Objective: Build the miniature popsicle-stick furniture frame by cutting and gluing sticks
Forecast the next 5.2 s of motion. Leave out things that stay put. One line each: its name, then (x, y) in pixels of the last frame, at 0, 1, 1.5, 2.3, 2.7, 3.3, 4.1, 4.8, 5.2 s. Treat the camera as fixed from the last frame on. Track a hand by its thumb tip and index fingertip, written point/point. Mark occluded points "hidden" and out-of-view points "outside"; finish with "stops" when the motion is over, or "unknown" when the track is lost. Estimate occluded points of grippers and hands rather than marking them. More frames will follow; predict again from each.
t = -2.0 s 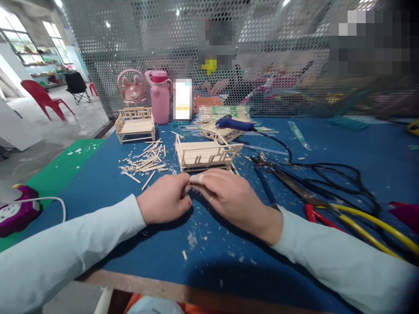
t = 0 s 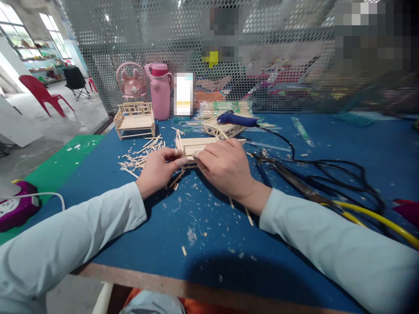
right hand: (197, 154)/(202, 162) (200, 158)/(199, 152) (202, 160)/(198, 157) (195, 158)/(194, 158) (195, 158)/(193, 157) (196, 159)/(195, 154) (197, 158)/(198, 157) (196, 161)/(198, 153) (207, 156)/(201, 153)

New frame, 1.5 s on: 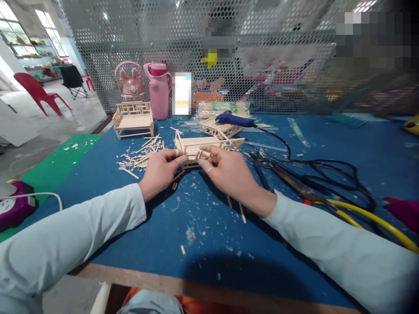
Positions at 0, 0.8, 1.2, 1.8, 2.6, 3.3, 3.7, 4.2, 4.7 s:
right hand: (201, 160)/(197, 157) (194, 157)/(194, 157) (195, 158)/(192, 156) (195, 159)/(195, 154) (196, 158)/(197, 156) (195, 160)/(197, 153) (206, 156)/(201, 153) (203, 154)/(201, 157) (211, 157)/(203, 155)

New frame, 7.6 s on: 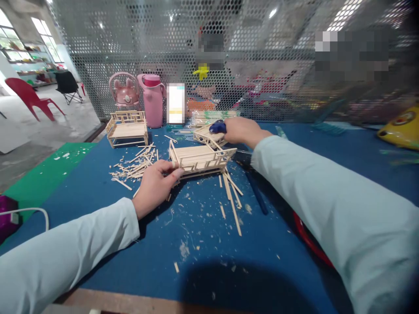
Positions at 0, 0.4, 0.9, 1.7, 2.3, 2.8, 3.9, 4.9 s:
blue hot glue gun: (219, 127) (240, 110) (251, 184) (233, 184) (234, 185) (246, 177) (228, 173) (238, 185)
left hand: (182, 170)/(183, 173) (182, 170)/(181, 176) (181, 169)/(181, 177) (181, 169)/(181, 178) (181, 169)/(181, 177) (182, 171)/(182, 172) (184, 173)/(179, 174) (180, 174)/(173, 178)
right hand: (224, 139)/(223, 133) (233, 122)/(233, 120) (248, 195)/(235, 175) (230, 195)/(217, 177) (230, 196)/(217, 178) (241, 190)/(230, 182) (224, 185)/(221, 186) (234, 198)/(224, 178)

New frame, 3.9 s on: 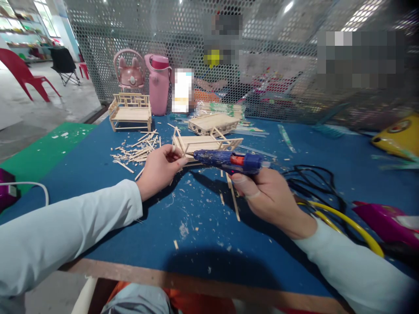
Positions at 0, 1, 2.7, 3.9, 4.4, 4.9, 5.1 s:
blue hot glue gun: (232, 162) (243, 173) hidden hidden hidden (181, 182) (186, 165)
flat stick platform with lattice sides: (213, 124) (213, 124) (219, 116) (257, 120) stops
translucent glue stick: hidden hidden hidden hidden hidden (263, 67) (268, 105)
right hand: (230, 171)/(225, 173) (239, 184)/(231, 165) (230, 125)/(229, 116) (221, 130)/(221, 131) (228, 128)/(226, 127) (260, 79)/(248, 91) (272, 93)/(295, 122)

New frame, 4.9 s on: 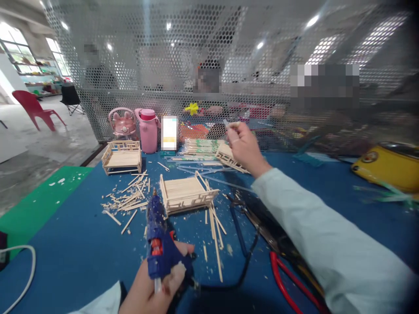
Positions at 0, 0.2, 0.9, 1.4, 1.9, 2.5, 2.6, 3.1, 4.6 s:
blue hot glue gun: (159, 240) (163, 223) (165, 210) (183, 216) (205, 241) (224, 226) (224, 227) (210, 230) (209, 224)
translucent glue stick: (227, 126) (221, 177) (213, 250) (224, 190) hidden hidden hidden hidden hidden
left hand: (179, 259)/(183, 250) (178, 247)/(184, 243) (176, 241)/(181, 233) (185, 254)/(179, 257) (211, 291)/(207, 279) (155, 205)/(155, 200) (162, 213)/(161, 205) (171, 213)/(166, 213) (169, 213)/(164, 202)
right hand: (226, 134)/(220, 141) (220, 171)/(243, 192) (223, 261)/(212, 253) (232, 200)/(227, 192) (198, 286)/(182, 244) (226, 238)/(205, 229) (228, 239)/(208, 233) (231, 227)/(201, 239) (201, 227)/(200, 239)

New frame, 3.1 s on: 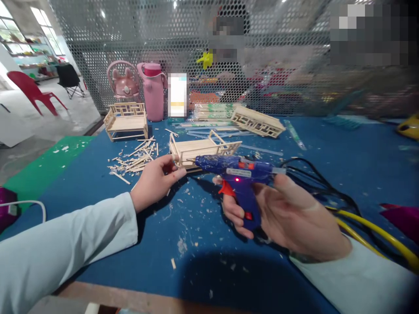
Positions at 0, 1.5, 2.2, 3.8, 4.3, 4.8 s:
partly built stick furniture frame: (202, 153) (202, 152) (202, 151) (202, 162) (209, 169) (206, 159)
left hand: (185, 171)/(180, 172) (183, 172)/(177, 161) (184, 170)/(177, 161) (184, 176)/(174, 167) (190, 184)/(178, 178) (183, 178)/(178, 169)
right hand: (271, 165)/(226, 187) (227, 173)/(222, 192) (225, 176)/(226, 202) unknown

